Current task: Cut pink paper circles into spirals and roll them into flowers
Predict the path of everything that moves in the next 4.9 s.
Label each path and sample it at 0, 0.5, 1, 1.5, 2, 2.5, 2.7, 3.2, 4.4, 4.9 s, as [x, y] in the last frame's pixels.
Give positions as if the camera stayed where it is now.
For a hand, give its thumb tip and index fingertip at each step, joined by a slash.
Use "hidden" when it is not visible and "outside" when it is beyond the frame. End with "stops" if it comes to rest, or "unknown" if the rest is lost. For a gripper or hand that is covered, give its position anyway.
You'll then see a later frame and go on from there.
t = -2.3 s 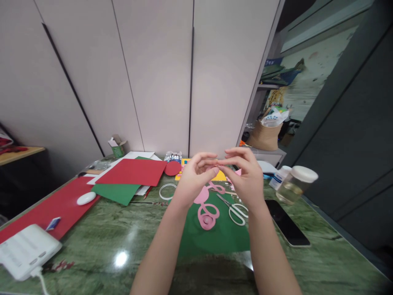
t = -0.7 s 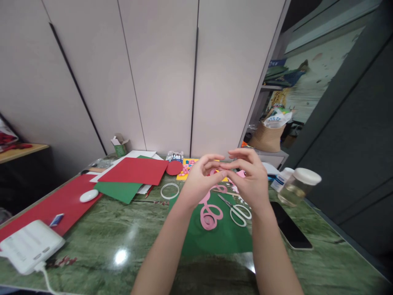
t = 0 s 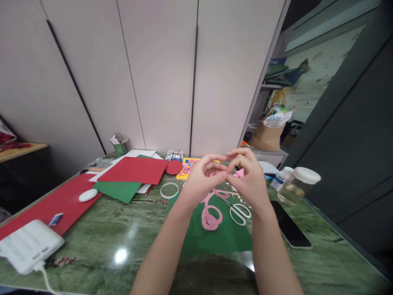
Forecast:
left hand: [229, 173]/[227, 161] [220, 166]/[218, 156] [224, 166]/[219, 155] [231, 171]/[226, 163] [225, 166]/[217, 155] [225, 166]/[219, 155] [227, 167]/[220, 156] [228, 169]/[225, 159] [224, 170]/[220, 157] [223, 167]/[219, 155]
right hand: [224, 171]/[229, 174] [224, 168]/[220, 165] [225, 165]/[217, 161] [225, 168]/[230, 172] [225, 167]/[223, 165] [225, 165]/[217, 161] [225, 164]/[221, 164] [226, 168]/[230, 171] [227, 169]/[223, 168] [225, 166]/[217, 163]

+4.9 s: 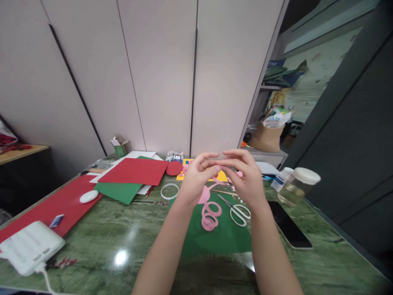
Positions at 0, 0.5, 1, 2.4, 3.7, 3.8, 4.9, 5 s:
right hand: [225, 166]/[217, 164] [224, 167]/[226, 170] [224, 169]/[223, 168] [224, 172]/[225, 173] [225, 169]/[223, 170] [226, 169]/[226, 172] [224, 170]/[215, 165] [224, 169]/[218, 165]

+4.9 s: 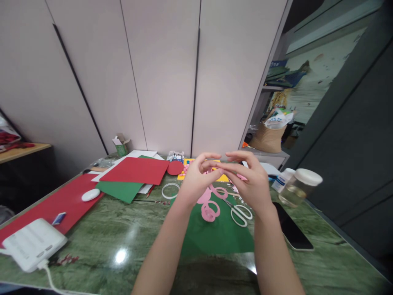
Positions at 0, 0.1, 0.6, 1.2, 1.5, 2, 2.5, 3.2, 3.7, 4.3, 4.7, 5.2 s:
left hand: [224, 170]/[220, 159] [226, 169]/[221, 159] [231, 177]/[228, 164] [230, 176]/[228, 163] [227, 171]/[223, 160] [229, 171]/[225, 158] [229, 171]/[224, 159] [224, 172]/[224, 160] [229, 175]/[228, 161] [226, 172]/[225, 161] [232, 175]/[229, 163] [230, 172]/[227, 162]
right hand: [226, 170]/[217, 164] [226, 169]/[220, 165] [228, 172]/[231, 175] [227, 171]/[229, 175] [227, 172]/[223, 169] [228, 168]/[225, 167] [227, 170]/[225, 168] [225, 171]/[221, 170] [227, 171]/[228, 174] [227, 173]/[218, 167] [229, 171]/[231, 173] [229, 172]/[229, 171]

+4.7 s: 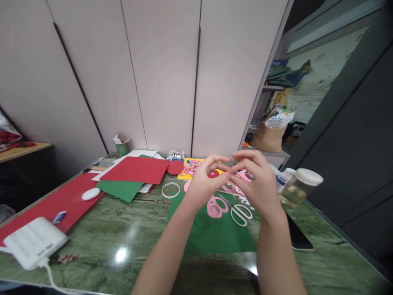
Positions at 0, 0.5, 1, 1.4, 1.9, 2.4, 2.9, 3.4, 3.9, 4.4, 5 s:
right hand: [229, 171]/[231, 173] [229, 172]/[229, 171] [228, 172]/[218, 167] [230, 170]/[227, 170] [230, 170]/[230, 171] [230, 170]/[221, 164] [230, 169]/[231, 169] [230, 170]/[231, 168] [232, 171]/[231, 167] [233, 171]/[226, 168] [233, 171]/[232, 170]

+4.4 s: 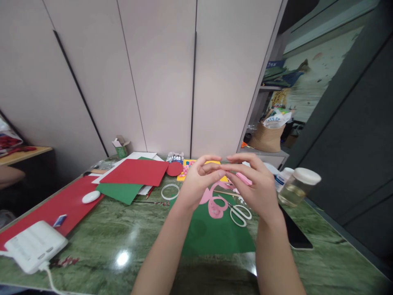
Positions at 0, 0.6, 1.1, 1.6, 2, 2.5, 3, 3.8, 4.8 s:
pink paper spiral: [212, 199] [209, 201] [208, 201] [212, 203] [206, 201] [211, 200] [211, 198] [208, 199] [220, 200]
left hand: [226, 172]/[220, 161] [228, 173]/[223, 162] [225, 172]/[222, 162] [231, 176]/[228, 165] [226, 171]/[222, 161] [225, 171]/[222, 161] [228, 173]/[224, 162] stops
right hand: [229, 172]/[221, 169] [228, 172]/[227, 171] [225, 173]/[218, 169] [227, 173]/[230, 176] [229, 173]/[222, 169] [226, 171]/[221, 169] [227, 172]/[225, 172] [226, 172]/[227, 174] [228, 173]/[229, 175]

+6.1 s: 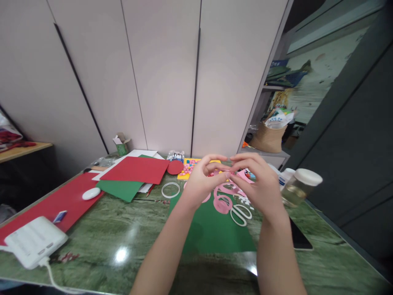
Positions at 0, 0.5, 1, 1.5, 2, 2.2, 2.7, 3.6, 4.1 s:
right hand: [232, 172]/[231, 173] [232, 177]/[222, 170] [230, 175]/[232, 176] [232, 175]/[225, 171] [229, 176]/[218, 169] [229, 174]/[224, 171] [229, 174]/[231, 177] [228, 173]/[224, 171] [229, 173]/[226, 172]

